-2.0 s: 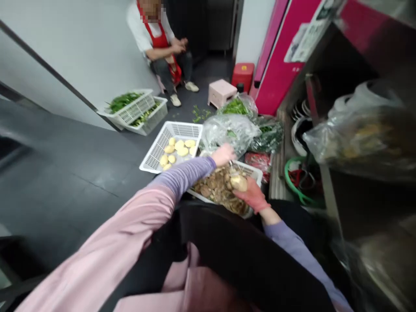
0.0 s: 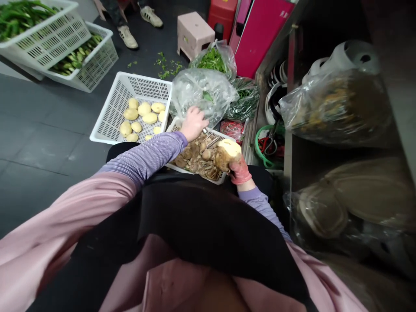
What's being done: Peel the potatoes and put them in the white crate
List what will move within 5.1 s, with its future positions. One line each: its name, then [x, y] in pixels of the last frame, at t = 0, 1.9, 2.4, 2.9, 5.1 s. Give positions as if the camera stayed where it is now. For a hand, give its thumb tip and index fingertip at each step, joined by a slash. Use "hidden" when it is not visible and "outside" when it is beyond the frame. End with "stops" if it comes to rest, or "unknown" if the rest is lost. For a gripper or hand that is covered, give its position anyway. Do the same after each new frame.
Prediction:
metal vegetable peeler: [207, 132] [210, 146] [217, 159] [218, 160] [228, 149]
large oblong potato: [228, 153] [234, 136] [233, 138] [234, 139] [240, 138]
left hand: [205, 123]/[202, 128] [211, 150]/[215, 138] [212, 163]/[219, 152] [215, 160]/[222, 149] [223, 161]/[227, 148]
right hand: [228, 165]/[225, 146] [243, 132]/[236, 129] [244, 134]/[236, 130] [243, 133]/[235, 129] [253, 138]/[241, 133]

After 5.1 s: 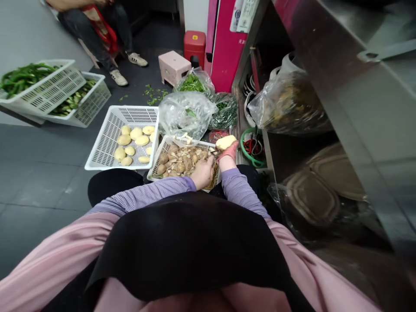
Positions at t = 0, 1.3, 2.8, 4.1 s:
metal vegetable peeler: [213, 154] [211, 139] [201, 140] [206, 167]
left hand: [211, 166]/[213, 153] [204, 152]/[211, 142] [194, 149]/[199, 137] [202, 166]/[207, 156]
right hand: [237, 141]/[226, 138] [227, 130]/[217, 131] unknown

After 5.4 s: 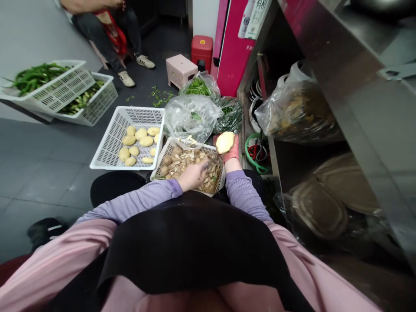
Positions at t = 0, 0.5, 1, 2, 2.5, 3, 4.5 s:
metal vegetable peeler: [211, 164] [213, 159] [216, 165] [211, 136] [215, 148] [215, 151] hidden
left hand: [205, 165]/[210, 155] [204, 165]/[210, 155] [207, 164]/[214, 154] [203, 148]/[210, 143] [206, 155]/[212, 146] [207, 160]/[213, 149] unknown
right hand: [237, 134]/[227, 133] [227, 131]/[219, 134] [235, 133]/[225, 132] [225, 134]/[216, 135] [229, 132]/[220, 133] unknown

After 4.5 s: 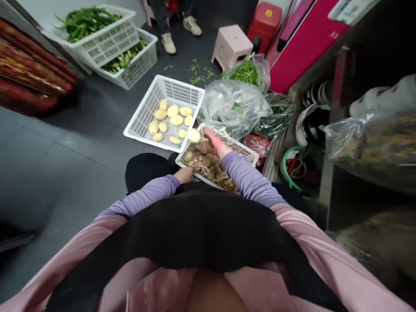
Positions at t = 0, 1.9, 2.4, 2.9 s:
metal vegetable peeler: hidden [215, 153] [245, 156] [250, 153]
large round potato: hidden [247, 168] [245, 187] [246, 175]

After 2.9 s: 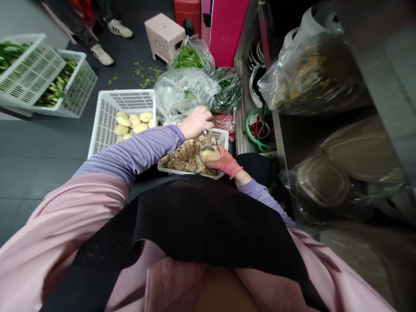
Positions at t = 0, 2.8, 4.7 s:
metal vegetable peeler: [208, 134] [206, 156] [195, 132]
large round potato: [209, 155] [223, 126] hidden
left hand: [209, 127]/[204, 130] [206, 148]/[208, 144] [198, 125]/[199, 137]
right hand: [206, 165]/[209, 150] [235, 111]/[219, 115] unknown

